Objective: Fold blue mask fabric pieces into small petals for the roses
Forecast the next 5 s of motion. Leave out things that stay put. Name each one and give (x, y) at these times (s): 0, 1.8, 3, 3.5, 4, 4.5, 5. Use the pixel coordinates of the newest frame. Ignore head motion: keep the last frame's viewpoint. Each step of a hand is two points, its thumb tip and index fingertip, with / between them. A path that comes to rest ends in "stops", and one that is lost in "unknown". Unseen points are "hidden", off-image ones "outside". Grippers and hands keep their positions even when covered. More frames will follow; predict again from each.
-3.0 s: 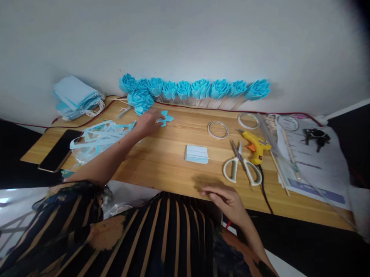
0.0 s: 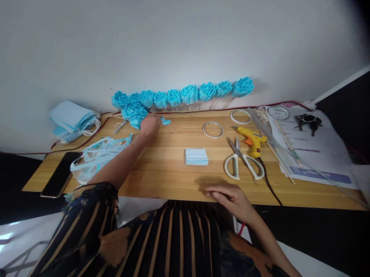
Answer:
left hand: (160, 119)/(161, 117) (167, 125)/(169, 123) (146, 126)/(150, 125) (156, 123)/(156, 118) (162, 121)/(164, 118) (172, 131)/(172, 133) (180, 145)/(180, 148)
right hand: (212, 193)/(203, 191) (212, 194)/(204, 192) (213, 193)/(204, 192) (213, 194)/(205, 192) (212, 193)/(204, 191) (211, 192)/(205, 197) (221, 142)/(217, 136)

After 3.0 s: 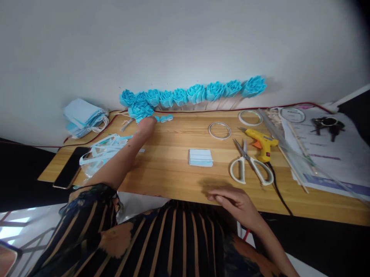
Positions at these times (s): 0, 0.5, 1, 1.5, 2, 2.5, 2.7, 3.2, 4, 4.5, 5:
white tape roll: (220, 131) (220, 131) (220, 131) (220, 131) (218, 131) (196, 138) (192, 145) (191, 147) (195, 147) (185, 131) (180, 127)
white-handled scissors: (247, 159) (247, 159) (247, 159) (247, 159) (247, 159) (247, 159) (247, 159) (247, 159) (247, 159) (242, 159) (241, 153)
left hand: (151, 124)/(155, 124) (161, 122)/(162, 118) (167, 120)/(170, 117) (177, 130)/(176, 133) (185, 145)/(184, 148) (183, 142)/(189, 127) (186, 146)/(191, 142) (181, 149)/(182, 151) (186, 156)/(186, 156) (180, 138)/(182, 143) (175, 133)/(180, 139)
right hand: (216, 196)/(207, 194) (215, 197)/(207, 194) (215, 196)/(207, 193) (213, 195)/(208, 200) (228, 144)/(223, 137) (197, 145)/(198, 145) (190, 147)/(189, 147) (196, 144)/(193, 146) (212, 144)/(205, 139) (235, 167)/(248, 155) (246, 165)/(249, 146)

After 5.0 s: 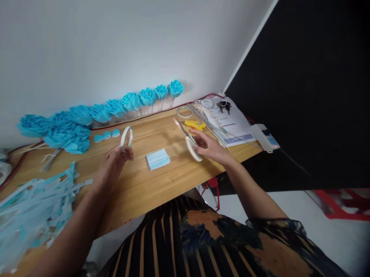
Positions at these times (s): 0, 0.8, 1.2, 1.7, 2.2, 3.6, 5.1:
white tape roll: (127, 138) (138, 135) (143, 136) (143, 137) (144, 136) (137, 139) (134, 135)
white-handled scissors: (190, 141) (165, 157) (161, 154) (159, 153) (164, 150) (163, 156) (163, 170)
left hand: (123, 146)/(131, 150) (135, 147)/(143, 148) (142, 151)/(147, 155) (142, 155)/(145, 154) (141, 152)/(146, 153) (133, 154)/(142, 156) (133, 144)/(143, 149)
right hand: (192, 149)/(190, 134) (172, 161)/(154, 161) (164, 158)/(147, 160) (164, 155)/(145, 159) (164, 150)/(147, 155) (163, 157)/(149, 163) (163, 176)/(148, 172)

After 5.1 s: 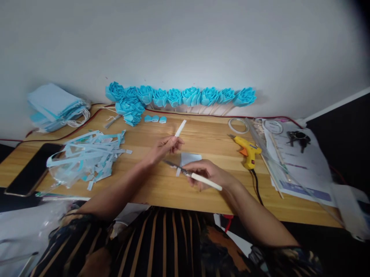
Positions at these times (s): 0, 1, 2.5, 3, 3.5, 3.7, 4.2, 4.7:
white tape roll: (180, 129) (185, 136) (183, 139) (186, 135) (181, 131) (181, 133) (184, 134) (187, 134)
white-handled scissors: (190, 175) (197, 160) (197, 157) (194, 158) (204, 158) (202, 156) (196, 157) (197, 157)
left hand: (178, 138)/(182, 146) (177, 143)/(178, 155) (181, 147)/(187, 148) (181, 143)/(181, 149) (175, 136)/(180, 140) (171, 133)/(178, 140) (174, 137)/(180, 145) (176, 140)/(181, 148)
right hand: (198, 187)/(181, 172) (206, 167)/(186, 163) (203, 164)/(186, 162) (197, 166)/(184, 163) (213, 168)/(188, 162) (211, 164)/(190, 161) (203, 165)/(186, 162) (202, 162)/(186, 161)

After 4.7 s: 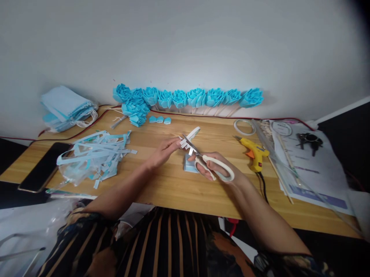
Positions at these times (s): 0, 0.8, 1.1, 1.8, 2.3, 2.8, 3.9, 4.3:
white tape roll: (192, 135) (191, 133) (191, 133) (190, 136) (184, 132) (183, 131) (187, 134) (189, 133)
white-handled scissors: (202, 158) (202, 158) (202, 158) (194, 167) (204, 159) (200, 161) stops
left hand: (181, 141)/(186, 149) (180, 141)/(186, 149) (181, 143)/(187, 149) (183, 140)/(184, 149) (174, 133)/(179, 146) (174, 134)/(179, 147) (175, 143)/(179, 155) (176, 142)/(182, 153)
right hand: (208, 163)/(191, 162) (207, 161)/(191, 163) (207, 162)/(190, 165) (191, 180)/(184, 169) (210, 162)/(190, 160) (207, 164)/(190, 168) stops

